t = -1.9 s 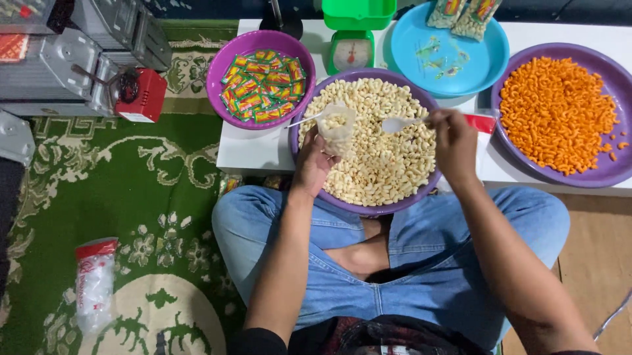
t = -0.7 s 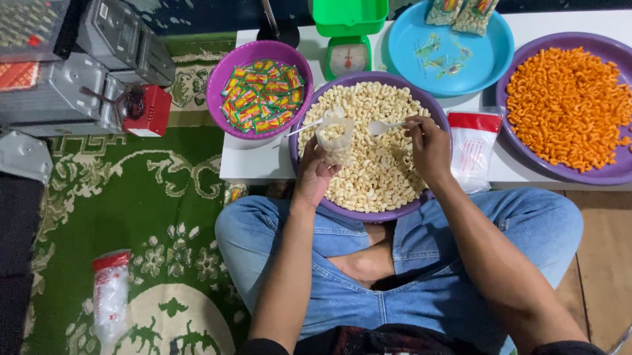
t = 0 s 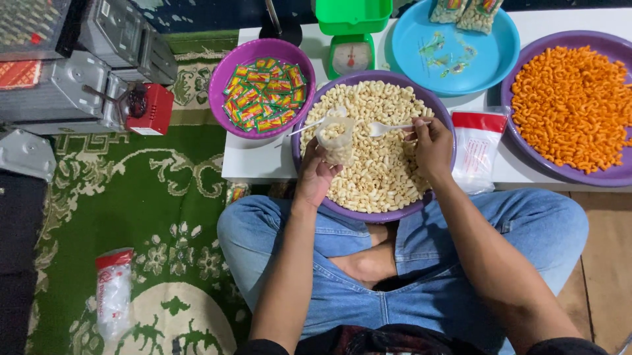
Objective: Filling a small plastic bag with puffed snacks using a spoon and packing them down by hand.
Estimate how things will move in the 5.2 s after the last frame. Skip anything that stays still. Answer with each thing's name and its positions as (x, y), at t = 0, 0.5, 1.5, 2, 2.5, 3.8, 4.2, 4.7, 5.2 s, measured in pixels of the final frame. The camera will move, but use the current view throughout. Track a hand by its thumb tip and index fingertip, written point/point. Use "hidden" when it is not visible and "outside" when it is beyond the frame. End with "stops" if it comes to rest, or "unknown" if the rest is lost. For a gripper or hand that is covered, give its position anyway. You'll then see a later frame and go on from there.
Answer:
small clear bag of puffed snacks: (336, 140) (339, 142) (353, 149) (343, 141) (342, 143) (346, 146) (350, 147) stops
white plastic spoon: (392, 128) (403, 127) (374, 139) (427, 110) (424, 142) (408, 144) (420, 128) (377, 127) (409, 127)
left hand: (322, 151)/(320, 136) (325, 150)/(323, 135) (336, 154)/(333, 132) (326, 151)/(324, 135) (326, 156)/(326, 138) (330, 159)/(329, 137) stops
right hand: (420, 122)/(413, 123) (437, 120)/(429, 120) (402, 142)/(396, 139) (478, 105)/(465, 104) (437, 137)/(435, 136) (443, 134)/(434, 134) (464, 116)/(455, 118) (405, 134)/(397, 127) (444, 124)/(437, 121)

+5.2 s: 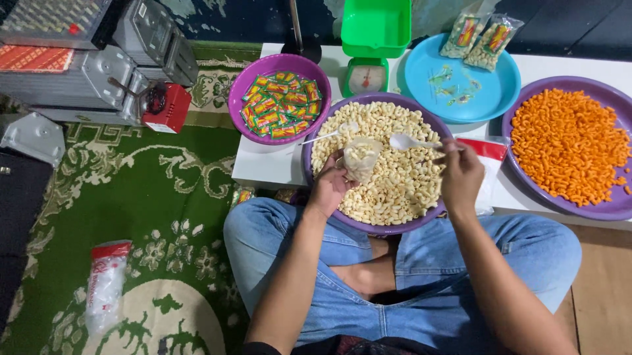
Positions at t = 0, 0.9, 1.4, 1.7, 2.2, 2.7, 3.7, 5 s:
small clear bag of puffed snacks: (361, 160) (368, 168) (369, 166) (371, 161) (370, 156) (376, 159) (379, 153) (380, 152)
white plastic spoon: (419, 144) (401, 166) stops
left hand: (344, 171)/(344, 150) (351, 175)/(355, 154) (353, 172)/(356, 153) (361, 169)/(360, 152) (368, 131)/(355, 130) (370, 141)/(371, 141) (364, 159)/(376, 149) (370, 137)/(369, 141)
right hand: (451, 143)/(445, 141) (369, 148)/(369, 149) (368, 161)/(373, 151) (376, 153)/(380, 150) (383, 167)/(382, 166) (387, 147)/(398, 136) (390, 144)/(390, 144) (390, 166)/(388, 152)

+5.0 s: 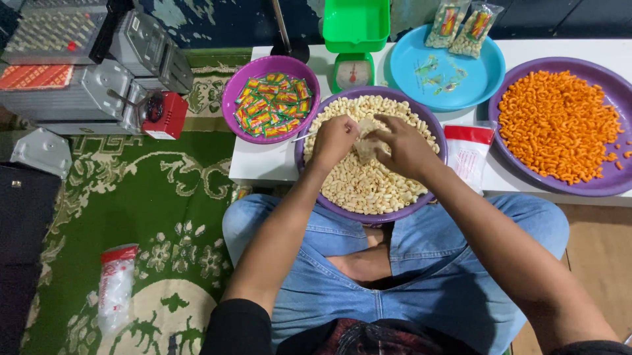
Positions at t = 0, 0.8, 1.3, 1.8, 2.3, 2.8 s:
small clear bag of puffed snacks: (367, 140) (356, 130) (353, 136) (346, 132) (336, 131) (340, 131)
white plastic spoon: hidden (386, 151) (386, 151) (386, 151) (384, 145) (411, 146)
left hand: (357, 127)/(357, 131) (346, 138)/(351, 139) (350, 149)/(345, 147) (338, 148)/(337, 142) (328, 150)/(326, 146) (330, 149)/(330, 141)
right hand: (377, 153)/(374, 140) (379, 117)/(377, 110) (367, 134)/(369, 130) (394, 144)/(399, 138) (412, 152)/(415, 152) (429, 141)/(434, 139)

